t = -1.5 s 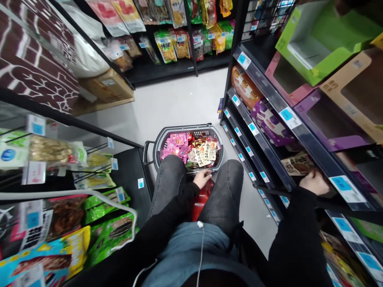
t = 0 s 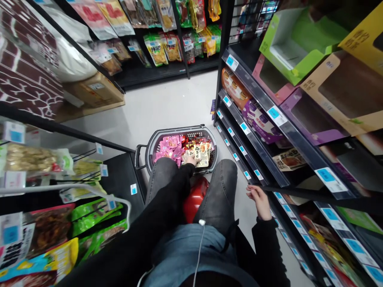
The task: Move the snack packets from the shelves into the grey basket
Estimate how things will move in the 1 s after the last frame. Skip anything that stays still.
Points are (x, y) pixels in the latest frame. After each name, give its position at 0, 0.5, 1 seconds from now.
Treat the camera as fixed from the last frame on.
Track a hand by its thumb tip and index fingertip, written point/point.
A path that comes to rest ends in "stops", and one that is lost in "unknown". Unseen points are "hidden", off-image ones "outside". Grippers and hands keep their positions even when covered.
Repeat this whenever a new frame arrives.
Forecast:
cream snack packet with black lettering: (204, 162) (200, 153) (200, 153)
right hand: (250, 188)/(248, 188) (292, 165)/(300, 164) (304, 165)/(301, 166)

